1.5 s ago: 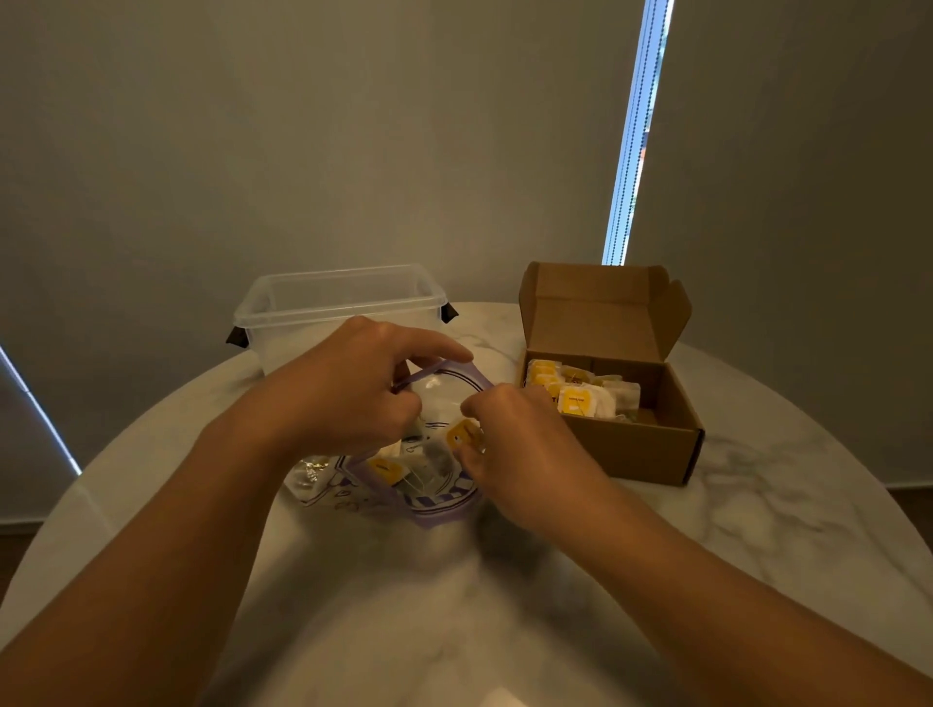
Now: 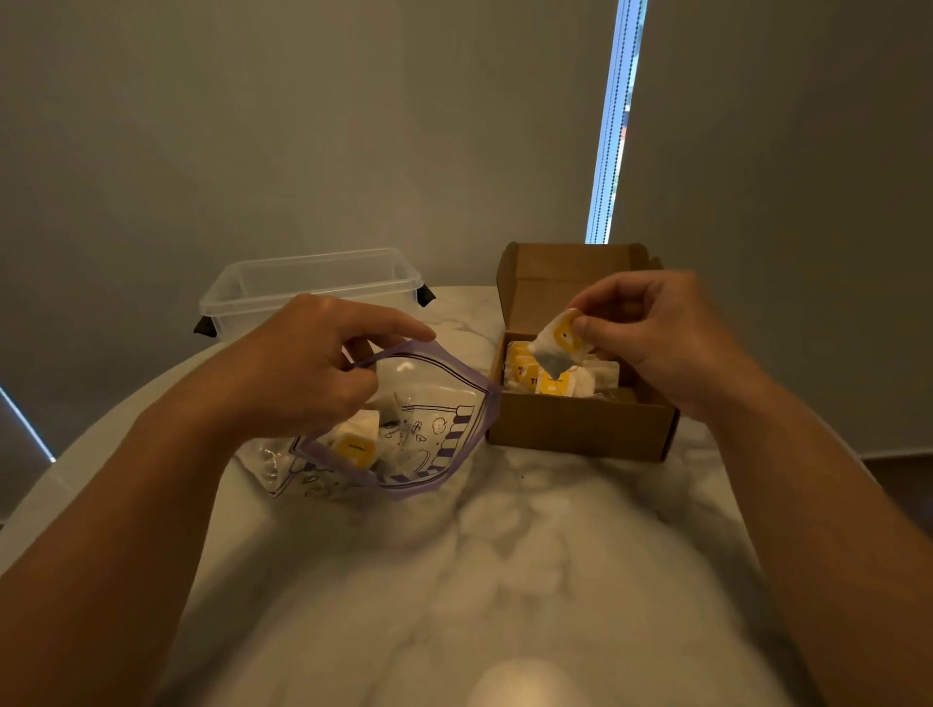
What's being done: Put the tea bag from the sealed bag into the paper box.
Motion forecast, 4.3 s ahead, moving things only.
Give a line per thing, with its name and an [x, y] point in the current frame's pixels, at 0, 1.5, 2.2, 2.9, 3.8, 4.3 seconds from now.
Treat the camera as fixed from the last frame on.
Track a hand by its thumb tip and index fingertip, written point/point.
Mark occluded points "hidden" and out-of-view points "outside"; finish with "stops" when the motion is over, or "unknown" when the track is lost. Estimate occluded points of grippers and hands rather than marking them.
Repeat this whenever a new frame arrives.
clear zip bag with purple seal: [382, 426] [385, 438] [359, 455] [357, 457] [384, 443] [388, 443]
tea bag with yellow tag: [560, 343] [521, 368] stops
tea bag with yellow tag: [354, 449] [354, 449] [354, 449] [356, 456] [581, 334] [624, 367]
right hand: [571, 324]/[569, 308] [531, 345]/[527, 330] [377, 456]/[360, 421] [371, 435]/[357, 425] [603, 320]/[592, 299] [624, 350]/[612, 334]

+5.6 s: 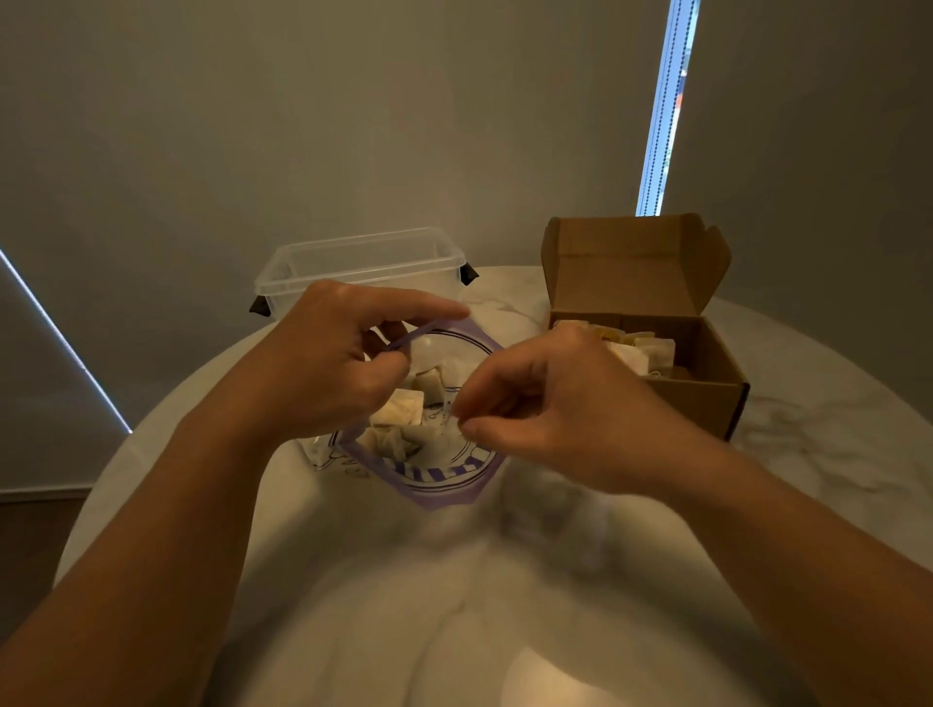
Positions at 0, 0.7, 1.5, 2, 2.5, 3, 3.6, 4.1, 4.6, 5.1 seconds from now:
clear zip bag with purple seal: [418, 417] [412, 413] [411, 419] [411, 416] [409, 419] [412, 422] [434, 418] [432, 415] [413, 416] [433, 405]
tea bag with yellow tag: hidden hidden hidden hidden [419, 461] [460, 418] [613, 325] [605, 347] stops
right hand: [461, 429]/[446, 408] [423, 420]/[411, 416] [418, 430]/[403, 431] [424, 457]/[401, 452] [419, 473]/[402, 435] [436, 436]/[432, 422] [588, 330]/[593, 313] [615, 326]/[617, 295] [423, 467]/[395, 438] [370, 438]/[363, 418]

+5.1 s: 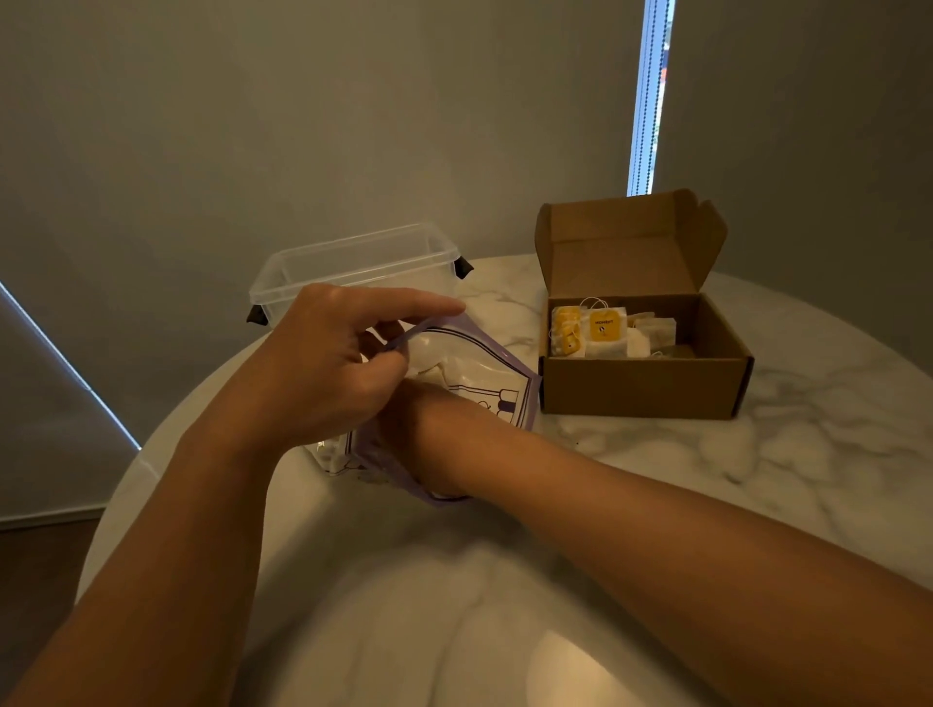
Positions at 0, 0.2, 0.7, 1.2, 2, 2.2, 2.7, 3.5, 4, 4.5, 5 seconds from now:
clear zip bag with purple seal: [437, 401] [438, 401] [419, 416] [434, 413] [411, 410] [404, 412] [414, 405] [414, 406] [416, 416] [424, 411] [415, 417]
tea bag with yellow tag: hidden hidden [442, 412] [677, 258] [689, 334] [689, 334] [689, 334] [689, 334] [689, 334] [689, 334] hidden
tea bag with yellow tag: hidden hidden hidden hidden hidden hidden hidden hidden [468, 406] [667, 290] [685, 336]
left hand: [393, 348]/[464, 298] [395, 349]/[466, 300] [400, 348]/[463, 295] [387, 354]/[466, 300] [365, 341]/[436, 278] [361, 336]/[433, 272] [358, 342]/[434, 281] [356, 349]/[436, 292] [373, 349]/[449, 296] [369, 348]/[453, 290] [362, 351]/[437, 291]
right hand: [376, 439]/[368, 420] [378, 437]/[372, 426] [460, 392]/[442, 371] [688, 250]/[691, 231] [629, 284]/[618, 266] [492, 410]/[465, 384] [370, 430]/[364, 390] [335, 426]/[367, 429] [495, 393]/[482, 376] [669, 271]/[667, 256] [680, 294]/[672, 274]

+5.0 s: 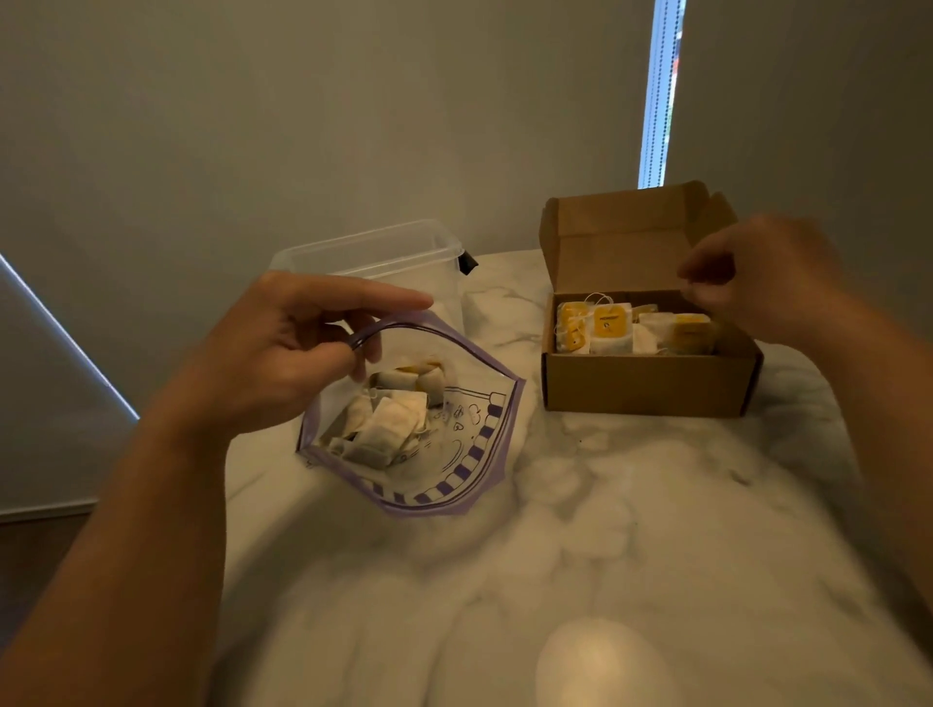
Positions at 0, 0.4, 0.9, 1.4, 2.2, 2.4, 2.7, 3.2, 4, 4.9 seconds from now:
tea bag with yellow tag: hidden hidden hidden [379, 454] [656, 289] [678, 319] [686, 330] stops
left hand: [357, 349]/[431, 288] [355, 353]/[432, 293] [363, 368]/[436, 311] [358, 364]/[434, 308] [362, 369]/[447, 302] [361, 372]/[449, 308] [363, 372]/[452, 306] [364, 362]/[437, 305] [362, 376]/[436, 319] [364, 370]/[442, 307]
right hand: [687, 290]/[678, 270] [480, 430]/[462, 405] [371, 481]/[352, 461] [393, 448]/[384, 431] [661, 267]/[656, 254] [682, 290]/[663, 280] [695, 314]/[676, 295] [537, 375]/[522, 351] [356, 480]/[349, 463] [609, 253]/[600, 242]

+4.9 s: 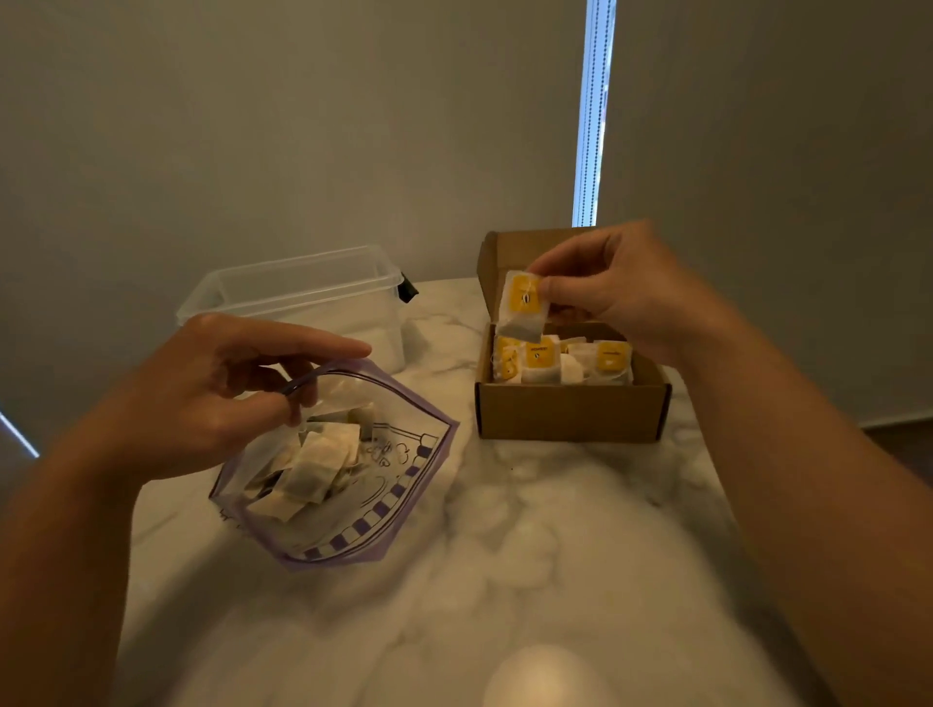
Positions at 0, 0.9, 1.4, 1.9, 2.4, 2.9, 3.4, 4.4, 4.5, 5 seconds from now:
clear zip bag with purple seal: [334, 464] [335, 461] [337, 458] [338, 458] [334, 455] [319, 458] [326, 458] [344, 453] stops
tea bag with yellow tag: [522, 306] [515, 364] stops
tea bag with yellow tag: hidden hidden hidden hidden hidden [357, 479] [361, 456] [599, 354] [600, 358] [589, 372]
left hand: [286, 404]/[370, 340] [292, 394]/[372, 337] [286, 393]/[361, 341] [302, 390]/[370, 340] [298, 389]/[369, 340] [303, 387]/[370, 340] [308, 386]/[374, 341] [290, 396]/[373, 334] [292, 398]/[375, 336] [303, 388]/[373, 339]
right hand: [536, 289]/[528, 278] [520, 356]/[520, 334] [456, 373]/[457, 368] [328, 468]/[310, 441] [329, 445]/[326, 435] [367, 451]/[362, 443] [366, 432]/[344, 389] [598, 331]/[579, 321] [597, 338]/[581, 330] [574, 316]/[566, 308]

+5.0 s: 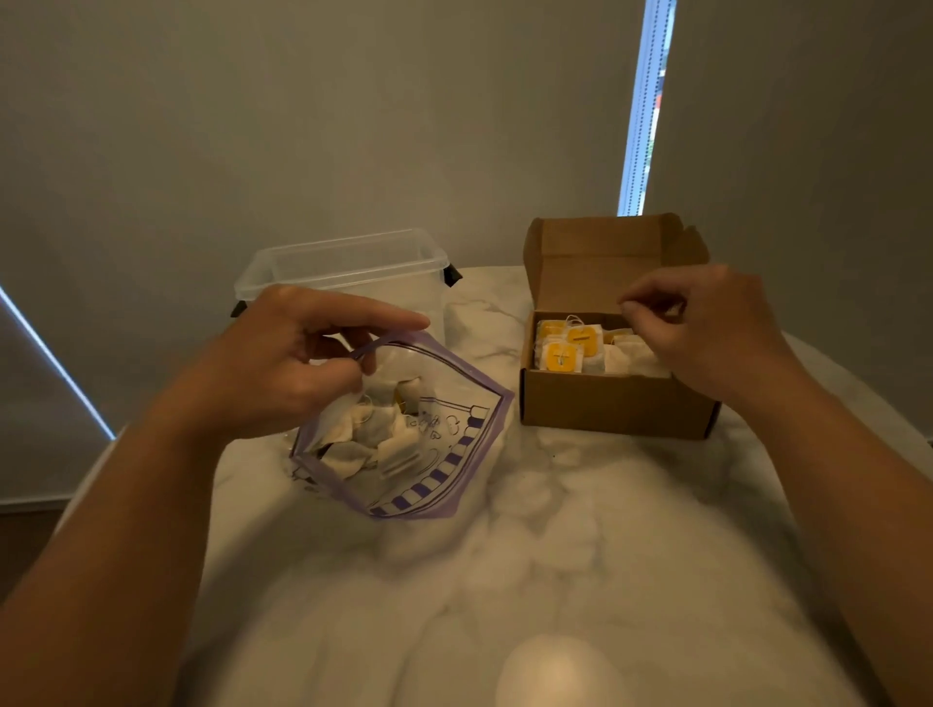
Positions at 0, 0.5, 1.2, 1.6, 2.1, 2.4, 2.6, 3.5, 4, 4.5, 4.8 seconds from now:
clear zip bag with purple seal: [401, 427] [393, 433] [372, 458] [383, 471] [380, 473] [372, 474] [373, 463] [395, 460] [399, 469] [401, 478] [395, 476]
left hand: [361, 362]/[428, 318] [343, 357]/[418, 309] [328, 358]/[357, 317] [354, 413]/[382, 378] [356, 427]/[380, 381] [325, 471]/[351, 434] [317, 489]/[338, 454] [333, 592]/[343, 571] [342, 603]/[352, 582] [347, 632]/[364, 608] [354, 638]/[369, 615]
right hand: [625, 306]/[617, 298] [496, 355]/[488, 358] [435, 353]/[425, 358] [437, 356]/[428, 356] [426, 366]/[423, 360] [420, 342]/[413, 342] [424, 327]/[417, 330] [439, 306]/[436, 311] [403, 329]/[435, 352] [405, 330]/[408, 330] [396, 316]/[395, 321]

